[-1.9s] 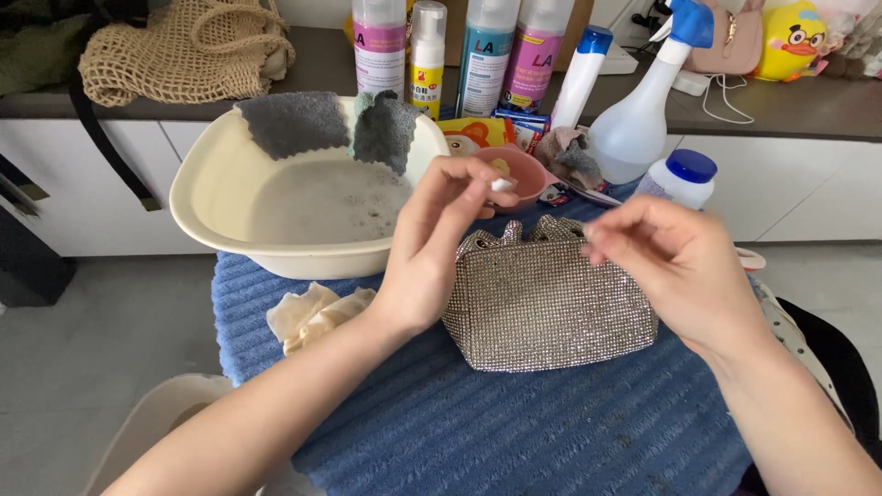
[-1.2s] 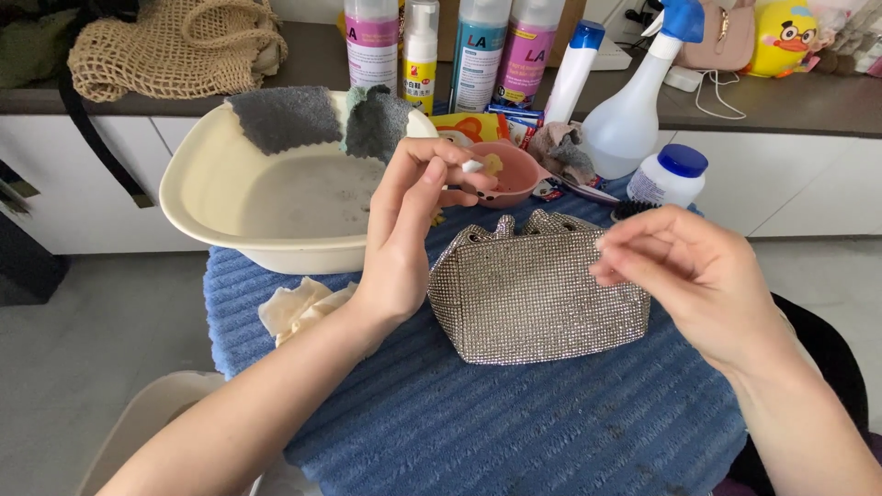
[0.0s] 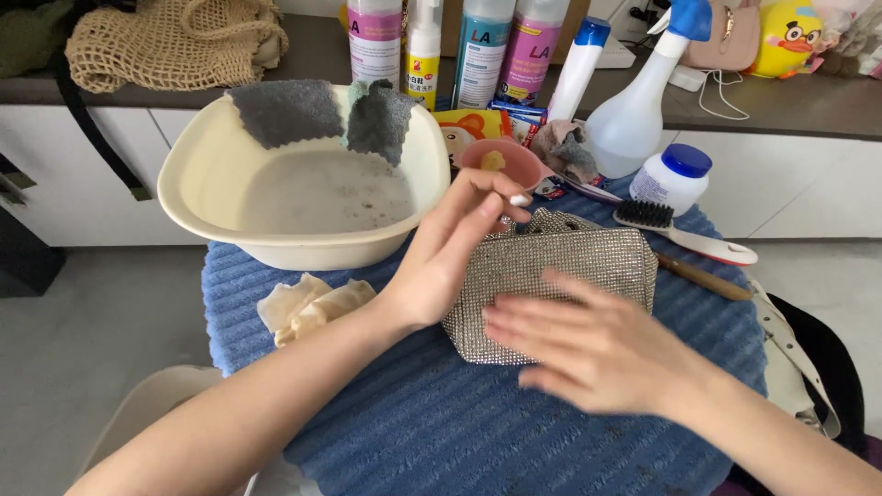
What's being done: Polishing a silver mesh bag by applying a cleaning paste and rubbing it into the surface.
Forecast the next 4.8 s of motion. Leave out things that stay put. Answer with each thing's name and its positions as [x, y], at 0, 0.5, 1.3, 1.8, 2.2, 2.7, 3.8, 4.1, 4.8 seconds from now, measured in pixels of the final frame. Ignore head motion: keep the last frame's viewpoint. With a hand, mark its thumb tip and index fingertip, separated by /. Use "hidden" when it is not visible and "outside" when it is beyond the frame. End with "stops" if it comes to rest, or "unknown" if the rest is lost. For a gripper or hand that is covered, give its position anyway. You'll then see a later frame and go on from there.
small white cotton swab: [518, 200] [510, 191] [502, 183] [504, 188] [507, 192] [507, 191] [511, 200] stops
left hand: [491, 197]/[515, 195] [475, 184]/[507, 188] [452, 170]/[499, 183] [458, 176]/[506, 186] [462, 177]/[509, 190] [463, 177]/[510, 189] [474, 178]/[512, 192] [500, 198]/[518, 195] [516, 211]/[520, 199]
right hand: [515, 379]/[482, 327] [494, 322]/[511, 302] [486, 332]/[467, 285] [493, 369]/[469, 304] [484, 372]/[461, 288] [470, 374]/[473, 282] [546, 395]/[527, 344] [555, 395]/[529, 346] [574, 403]/[554, 342]

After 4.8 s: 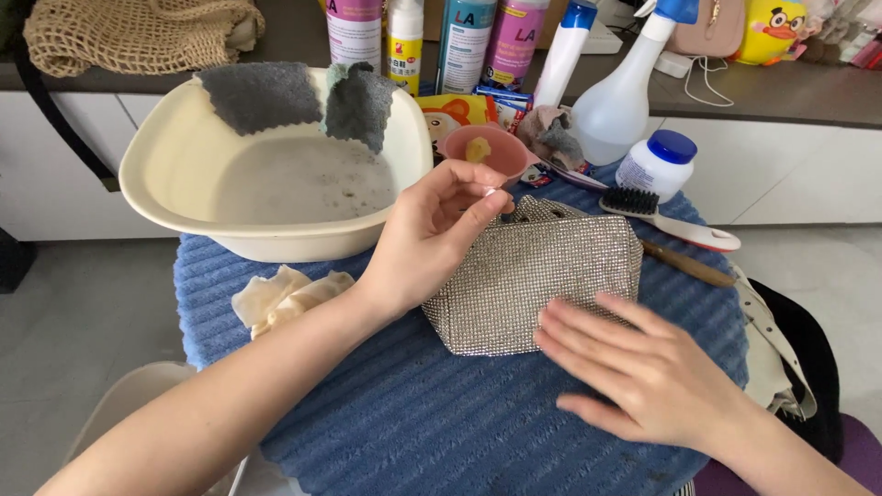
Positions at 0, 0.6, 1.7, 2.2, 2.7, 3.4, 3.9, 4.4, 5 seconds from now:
left hand: [499, 201]/[503, 188] [544, 264]/[541, 250] [544, 255]/[540, 267] [529, 240]/[520, 223] [522, 229]/[510, 212] [522, 231]/[513, 215] [524, 235]/[517, 223] [524, 233]/[515, 223] [518, 229]/[511, 218]
right hand: [558, 394]/[539, 334] [568, 275]/[578, 251] [556, 273]/[563, 249] [625, 263]/[615, 250] [699, 275]/[689, 266] [679, 230]/[667, 225] [606, 269]/[600, 244] [577, 299]/[575, 239] [584, 391]/[549, 298]

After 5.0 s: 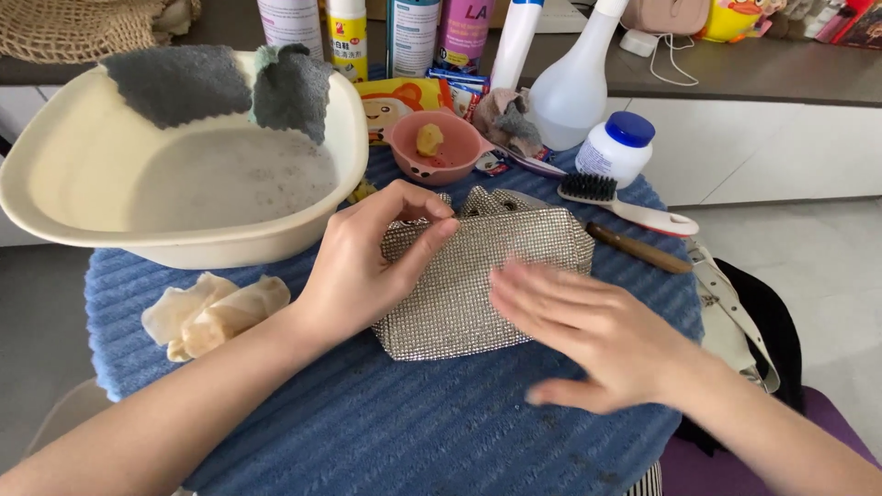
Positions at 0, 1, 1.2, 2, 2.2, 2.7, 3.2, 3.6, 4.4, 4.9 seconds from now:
left hand: [454, 226]/[447, 215] [446, 216]/[443, 208] [444, 216]/[441, 209] [446, 216]/[443, 211] [445, 216]/[444, 212] [443, 213]/[437, 209] [442, 214]/[437, 209] [441, 212]/[437, 209] [439, 206]/[435, 207] [429, 203]/[426, 196]
right hand: [530, 396]/[495, 297] [517, 331]/[506, 227] [540, 316]/[521, 214] [542, 330]/[530, 284] [550, 393]/[515, 332] [526, 430]/[491, 337] [472, 404]/[525, 300] [497, 393]/[467, 316] [499, 351]/[495, 268] [336, 422]/[395, 277]

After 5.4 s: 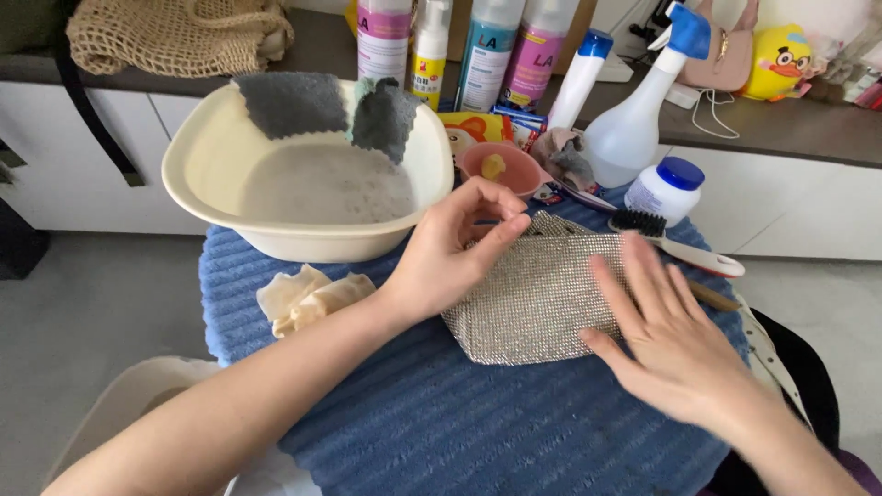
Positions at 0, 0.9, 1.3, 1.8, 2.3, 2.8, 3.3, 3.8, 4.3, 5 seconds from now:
right hand: [575, 330]/[591, 251] [543, 319]/[594, 244] [431, 393]/[466, 280] [548, 313]/[586, 234] [473, 381]/[468, 284] [537, 261]/[569, 197] [466, 299]/[477, 222] [496, 256]/[517, 170] [512, 278]/[513, 198] [521, 328]/[523, 239]

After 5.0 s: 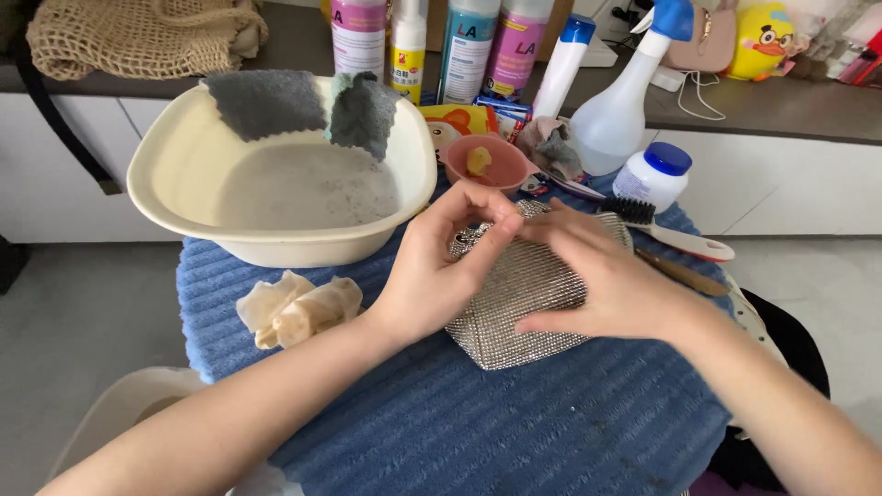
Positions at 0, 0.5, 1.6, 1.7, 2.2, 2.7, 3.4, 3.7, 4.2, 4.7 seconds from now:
silver rhinestone mesh bag: [533, 288] [539, 285] [596, 359] [593, 359] [597, 351] [609, 352] [601, 357] [601, 357] [579, 326] [576, 361]
left hand: [515, 220]/[515, 212] [493, 192]/[491, 184] [519, 213]/[520, 202] [541, 226]/[546, 210] [660, 372]/[676, 346] [640, 365]/[678, 368] [635, 345]/[648, 332] [609, 256]/[611, 247] [576, 208]/[592, 200] [582, 272]/[604, 266]
right hand: [514, 327]/[512, 236] [535, 320]/[549, 272] [589, 398]/[572, 392] [577, 397]/[565, 391] [552, 451]/[549, 402] [691, 391]/[668, 338] [650, 344]/[664, 298] [622, 370]/[622, 341] [568, 401]/[558, 377] [586, 464]/[579, 406]

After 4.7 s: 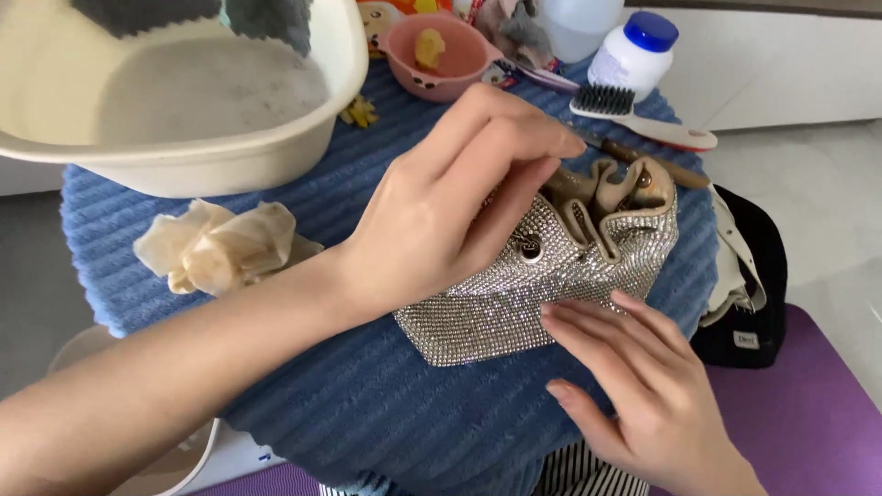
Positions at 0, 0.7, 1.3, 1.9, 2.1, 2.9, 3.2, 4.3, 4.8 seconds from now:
silver rhinestone mesh bag: [544, 270] [544, 270] [544, 270] [544, 270] [544, 270] [544, 270] [544, 270] [537, 265] [525, 238]
small white cotton swab: hidden [516, 154] [518, 154] [517, 154] [519, 152] [515, 153] [512, 152] [500, 137] [519, 122]
left hand: [542, 157]/[569, 145] [526, 157]/[547, 145] [528, 156]/[545, 146] [530, 153]/[542, 144] [530, 153]/[543, 143] [527, 152]/[541, 144] [525, 152]/[537, 142] [512, 135]/[524, 125] [533, 120]/[557, 123]
right hand: [553, 374]/[545, 317] [612, 330]/[615, 320] [613, 337]/[635, 334] [587, 336]/[608, 325] [584, 329]/[604, 324] [589, 321]/[612, 320] [527, 379]/[508, 330] [545, 317]/[550, 286] [524, 275]/[562, 252]

